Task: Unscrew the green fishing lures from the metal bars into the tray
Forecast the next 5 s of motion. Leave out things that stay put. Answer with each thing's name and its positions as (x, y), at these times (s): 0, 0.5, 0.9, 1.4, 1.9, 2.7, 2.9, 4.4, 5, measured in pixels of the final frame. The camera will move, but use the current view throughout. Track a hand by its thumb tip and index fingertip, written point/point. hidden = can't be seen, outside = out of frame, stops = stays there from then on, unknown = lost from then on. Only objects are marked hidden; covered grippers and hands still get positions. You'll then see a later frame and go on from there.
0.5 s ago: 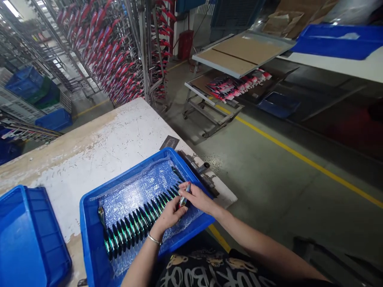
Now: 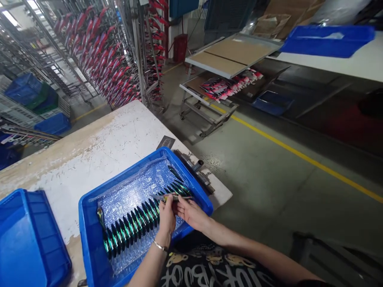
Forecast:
green fishing lure: (172, 198) (168, 170) (168, 167) (169, 175) (166, 170) (169, 170) (172, 174) stops
green and gold fishing lure: (101, 217) (101, 217) (101, 217) (101, 217) (101, 217) (101, 217) (101, 217) (102, 220) (116, 209)
left hand: (169, 194)/(170, 194) (172, 169)/(168, 168) (171, 164)/(167, 164) (169, 170)/(169, 173) (168, 167)/(165, 169) (170, 170)/(165, 166) (160, 179)/(159, 176) (101, 215)/(101, 214) (120, 208)/(118, 210)
right hand: (179, 196)/(176, 200) (191, 202)/(189, 204) stops

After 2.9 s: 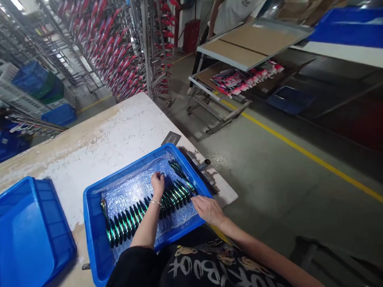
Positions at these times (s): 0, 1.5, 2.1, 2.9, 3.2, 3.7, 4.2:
green and gold fishing lure: (104, 208) (105, 211) (118, 202) (167, 169) (168, 169) (171, 172) (171, 172)
left hand: (163, 175)/(162, 171) (104, 206)/(104, 205) (122, 201)/(120, 203) (169, 168)/(164, 165) (169, 168)/(164, 163) (166, 173)/(162, 169) outside
right hand: (195, 201)/(192, 202) (195, 200)/(194, 201) (194, 200)/(192, 201) (194, 199)/(193, 203) (193, 200)/(193, 203) (193, 201)/(192, 203) (194, 223)/(191, 223)

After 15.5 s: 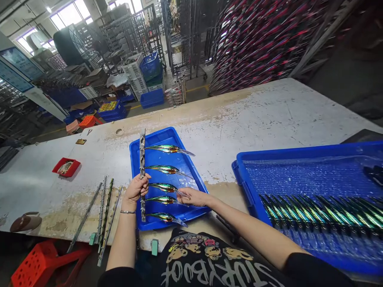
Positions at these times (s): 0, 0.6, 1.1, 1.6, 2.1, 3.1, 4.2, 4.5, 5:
metal bar with green lures: (143, 177) (139, 175) (135, 179) (136, 179) (144, 180) (144, 196) (165, 197) (167, 193) (166, 188)
metal T-handle socket wrench: (229, 229) (229, 229) (229, 229) (229, 229) (224, 220) (199, 208) (200, 215) (204, 211) (195, 196)
left hand: (147, 178)/(148, 178) (144, 173)/(145, 173) (138, 174)/(140, 175) (143, 179)/(141, 179) (153, 182)/(150, 183) (150, 202)/(150, 202) (164, 210)/(166, 212) (165, 205)/(168, 204) (165, 198)/(167, 200)
right hand: (180, 202)/(181, 200) (184, 214)/(182, 213) (181, 205)/(179, 205) (190, 190)/(188, 189) (230, 227)/(221, 220) (203, 215)/(198, 212) (193, 194)/(186, 200) (195, 202)/(187, 189) (191, 180)/(185, 184)

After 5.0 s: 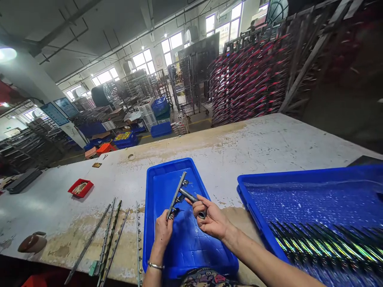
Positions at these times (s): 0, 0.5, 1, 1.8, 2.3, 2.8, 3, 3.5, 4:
metal T-handle socket wrench: (194, 203) (192, 211) (186, 213) (191, 210) (188, 208) (191, 219) (187, 218) (191, 218) (189, 221)
left hand: (172, 215)/(173, 218) (170, 210)/(172, 215) (172, 210)/(173, 215) (172, 207)/(174, 213) (174, 208)/(177, 211) (169, 203)/(173, 203) (170, 205)/(174, 203) (168, 203)/(172, 203) (169, 209)/(173, 205)
right hand: (194, 195)/(189, 198) (190, 204)/(185, 208) (187, 206)/(182, 209) (189, 203)/(185, 208) (187, 211)/(182, 205) (188, 213)/(197, 225) (184, 213)/(183, 218) (189, 212)/(189, 221) (185, 217)/(181, 220)

